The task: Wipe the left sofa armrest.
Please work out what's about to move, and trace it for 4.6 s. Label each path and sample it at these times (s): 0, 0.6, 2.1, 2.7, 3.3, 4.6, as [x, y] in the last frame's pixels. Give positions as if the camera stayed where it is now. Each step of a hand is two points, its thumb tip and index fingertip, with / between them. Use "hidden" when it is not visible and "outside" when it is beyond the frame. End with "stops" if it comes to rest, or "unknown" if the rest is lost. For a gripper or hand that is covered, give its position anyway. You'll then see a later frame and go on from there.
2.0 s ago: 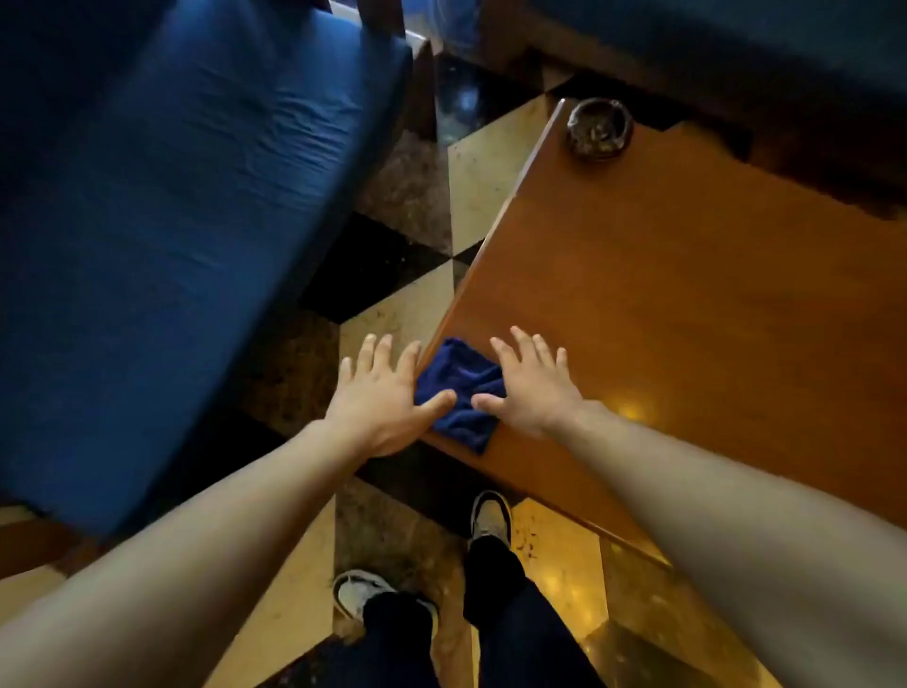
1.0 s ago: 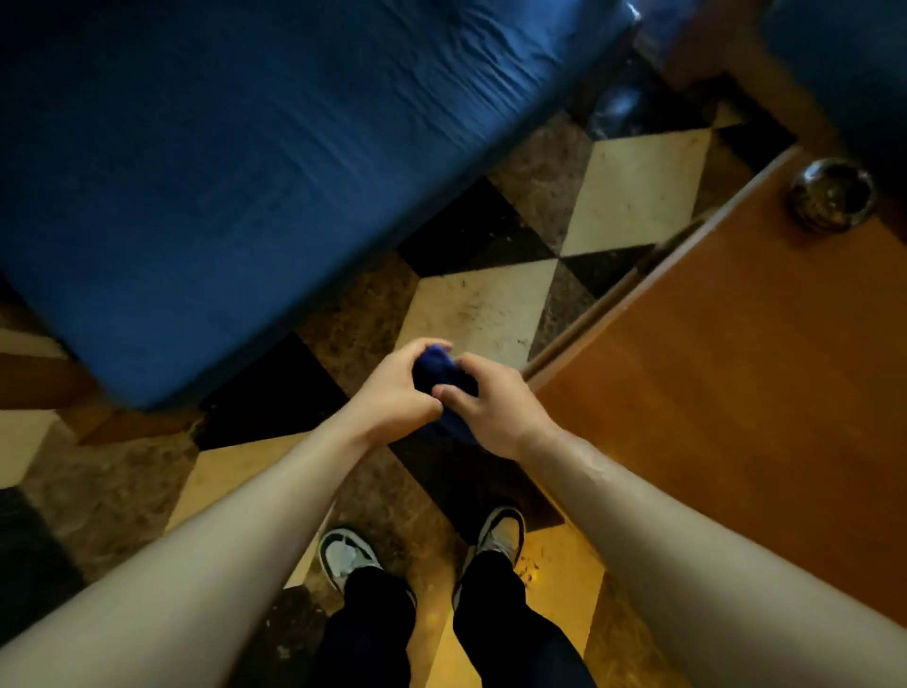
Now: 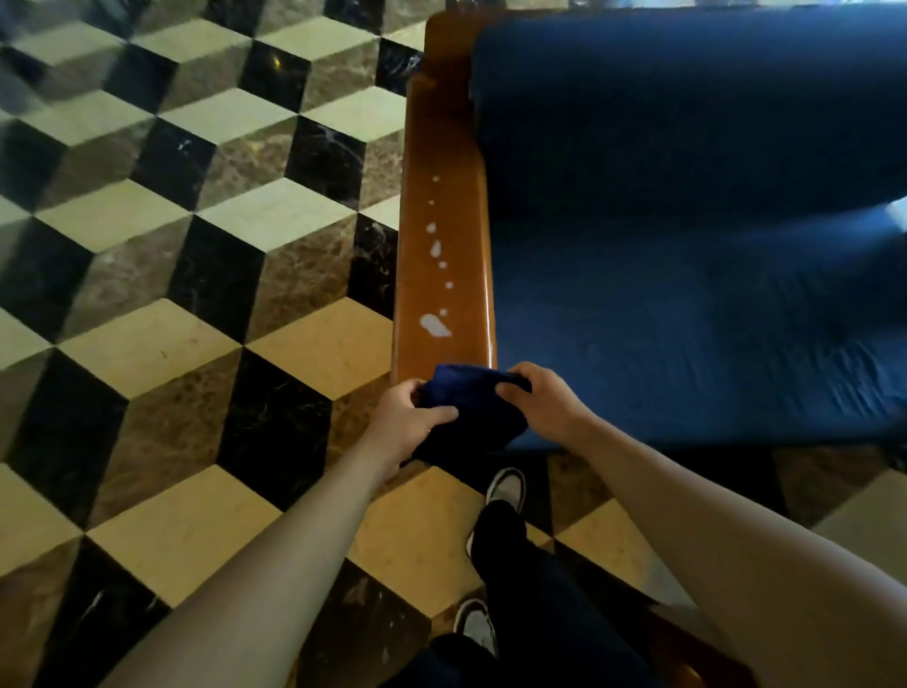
blue rag: [472, 407] [467, 354] [417, 327] [434, 339] [485, 305] [464, 214]
left hand: [456, 410]/[447, 392] [447, 350]/[440, 354] [362, 310]/[375, 333] [384, 296]/[401, 317] [389, 271]/[405, 291] [394, 217]/[414, 233]
right hand: [500, 385]/[501, 388] [482, 341]/[497, 329] [400, 335]/[395, 295] [417, 338]/[457, 309] [478, 289]/[489, 302] [450, 208]/[493, 205]

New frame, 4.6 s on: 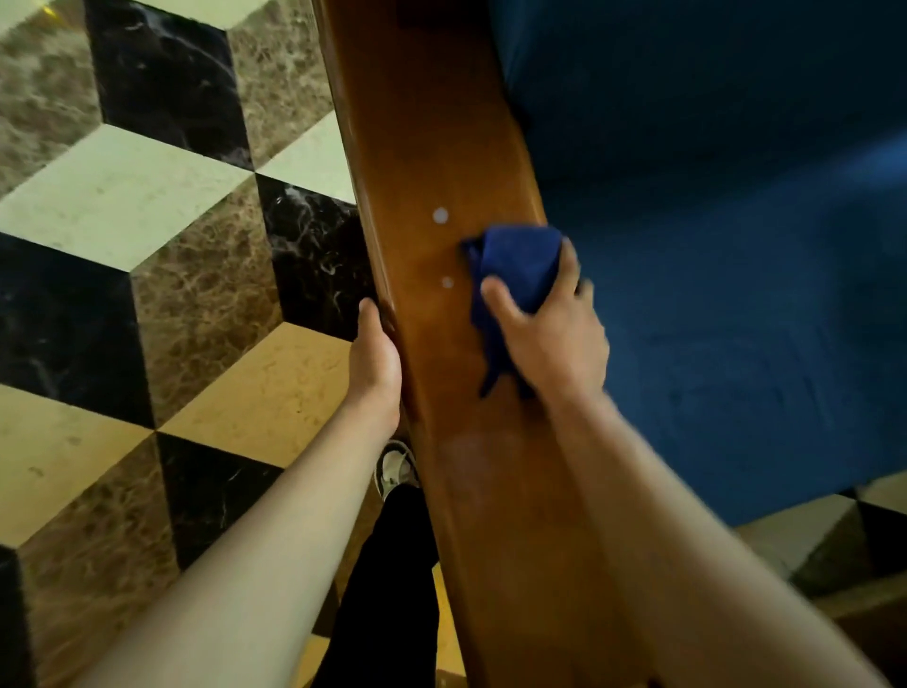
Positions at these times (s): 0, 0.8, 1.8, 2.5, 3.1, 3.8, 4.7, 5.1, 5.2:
blue rag: [513, 284] [367, 137] [339, 70] [502, 212] [616, 529] [483, 495] outside outside outside
left hand: [364, 300]/[407, 315] [299, 157]/[354, 180] [271, 73]/[340, 93] [353, 216]/[402, 250] [385, 406]/[427, 429] [371, 367]/[419, 406] outside outside outside
right hand: [485, 280]/[557, 241] [339, 159]/[347, 82] [333, 106]/[351, 28] [475, 186]/[547, 176] [608, 516]/[603, 518] [434, 519]/[439, 446] outside outside outside

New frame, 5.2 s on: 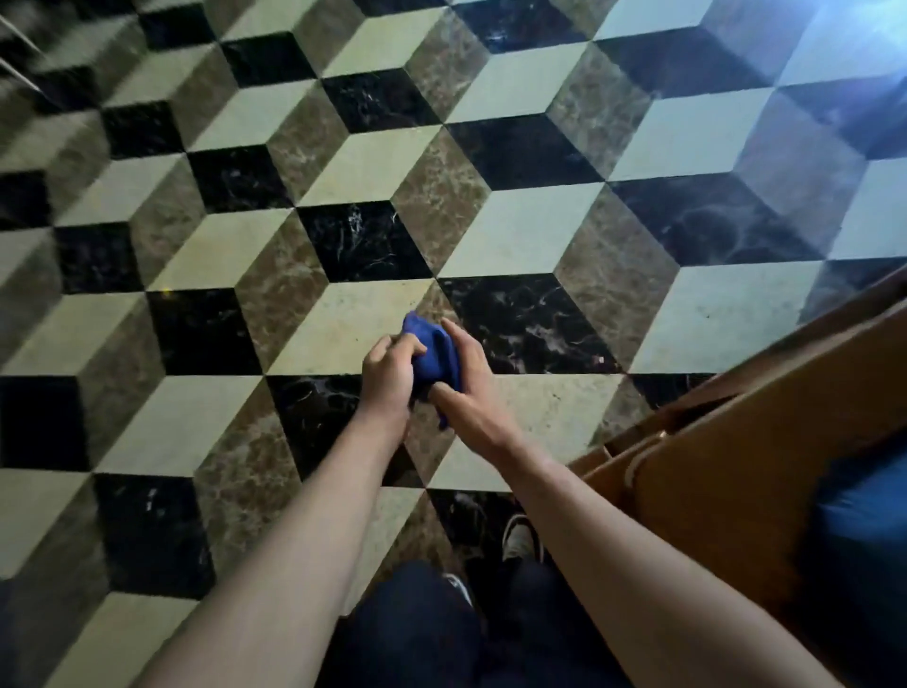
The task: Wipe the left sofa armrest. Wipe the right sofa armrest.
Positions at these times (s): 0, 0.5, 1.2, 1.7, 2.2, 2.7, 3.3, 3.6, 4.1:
blue rag: [432, 359] [502, 108] outside outside outside outside outside outside outside
left hand: [420, 349]/[412, 353] [503, 107]/[506, 87] outside outside outside outside outside outside outside
right hand: [436, 396]/[440, 333] [531, 78]/[539, 56] outside outside outside outside outside outside outside

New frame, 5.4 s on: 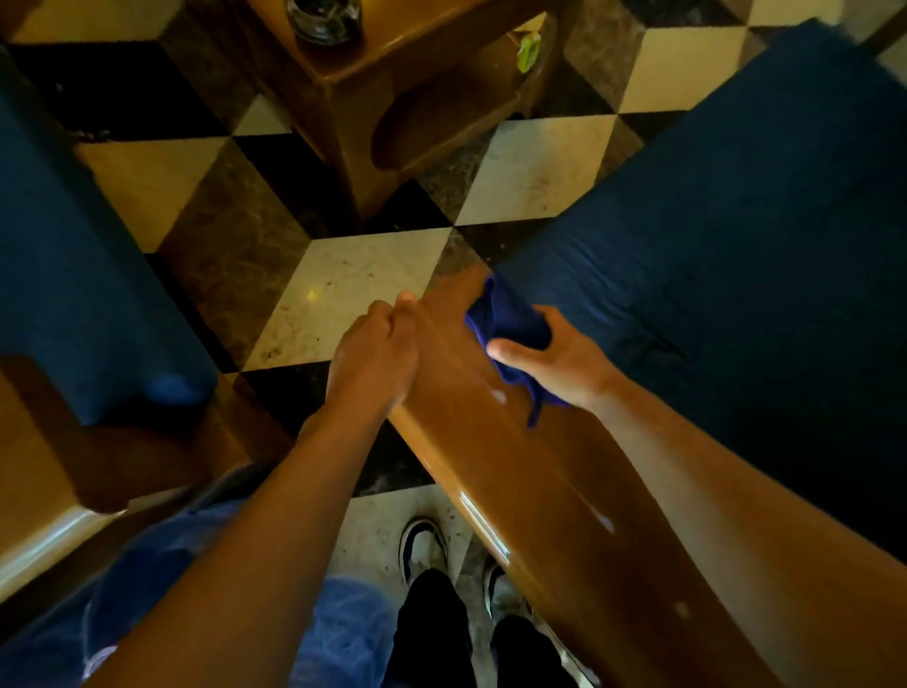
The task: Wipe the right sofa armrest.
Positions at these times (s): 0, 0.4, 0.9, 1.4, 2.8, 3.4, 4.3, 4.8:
blue rag: [510, 329] [530, 374] [624, 492] outside [433, 360] [144, 415] outside outside
left hand: [398, 290]/[399, 315] [392, 295]/[404, 316] [550, 419]/[515, 391] [679, 565]/[633, 519] [379, 348]/[364, 329] [103, 427]/[86, 419] outside outside
right hand: [484, 352]/[503, 327] [513, 382]/[556, 316] [599, 505]/[627, 452] outside/[773, 648] [383, 413]/[392, 339] [150, 435]/[131, 422] outside outside

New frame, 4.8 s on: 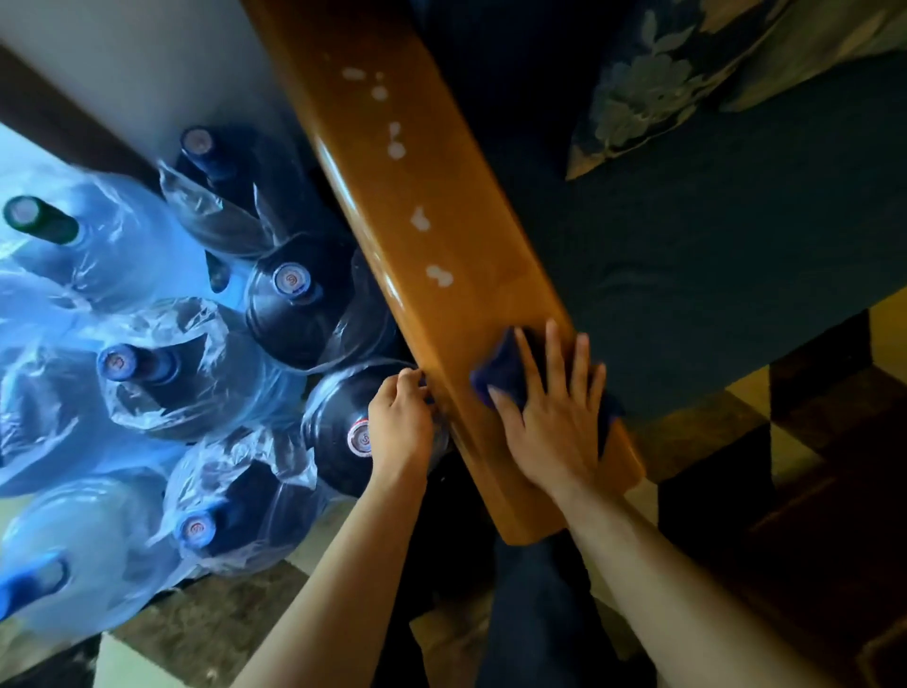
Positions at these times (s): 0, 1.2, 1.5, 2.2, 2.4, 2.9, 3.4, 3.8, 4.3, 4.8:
blue rag: [531, 376] [553, 467] [539, 301] [478, 318] [395, 265] [465, 252] [473, 213] [323, 47] [238, 20] [274, 72]
left hand: [408, 374]/[430, 380] [383, 402]/[412, 399] [395, 345]/[422, 358] [364, 332]/[422, 332] [335, 318]/[382, 315] [321, 253]/[362, 262] [307, 195]/[348, 220] [274, 146]/[339, 162] [249, 106]/[308, 119] [278, 152]/[334, 157]
right hand: [497, 383]/[527, 331] [548, 506]/[505, 471] [526, 300]/[534, 265] [453, 355]/[439, 293] [375, 298]/[349, 238] [449, 257]/[451, 201] [458, 249]/[453, 201] [318, 73]/[303, 27] [246, 51]/outside [280, 98]/[258, 47]

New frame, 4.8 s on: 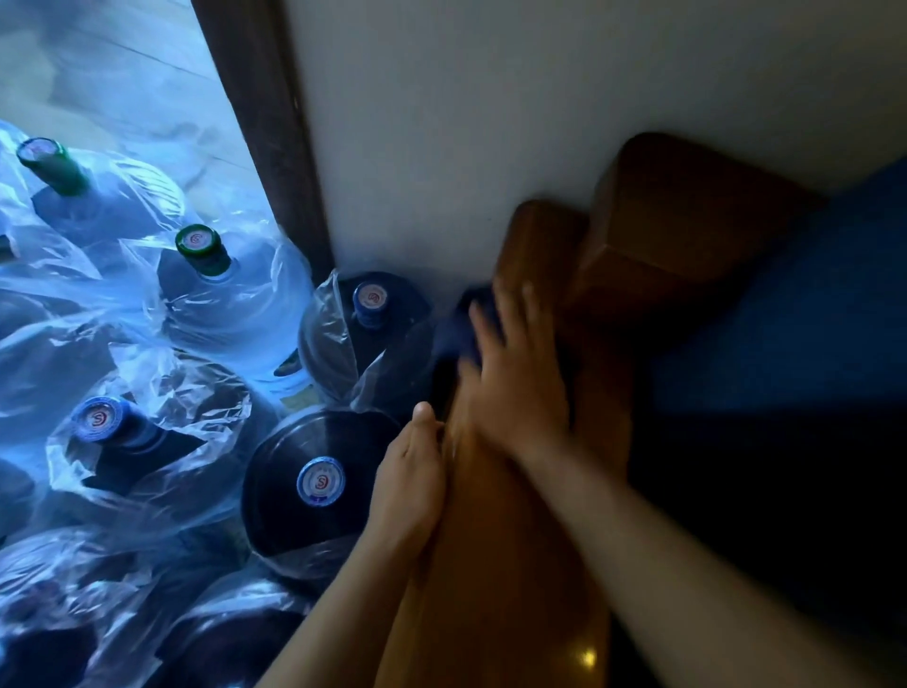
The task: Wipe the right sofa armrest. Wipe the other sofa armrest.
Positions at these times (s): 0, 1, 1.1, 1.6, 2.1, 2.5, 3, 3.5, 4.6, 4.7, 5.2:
blue rag: [478, 329] [423, 588] outside outside [498, 623] [538, 370] outside outside hidden hidden hidden
left hand: [417, 400]/[464, 433] outside outside outside outside [458, 625]/[412, 562] outside outside unknown
right hand: [463, 353]/[483, 301] outside/[374, 624] outside outside [496, 652]/[519, 557] [535, 397]/[547, 346] outside outside unknown

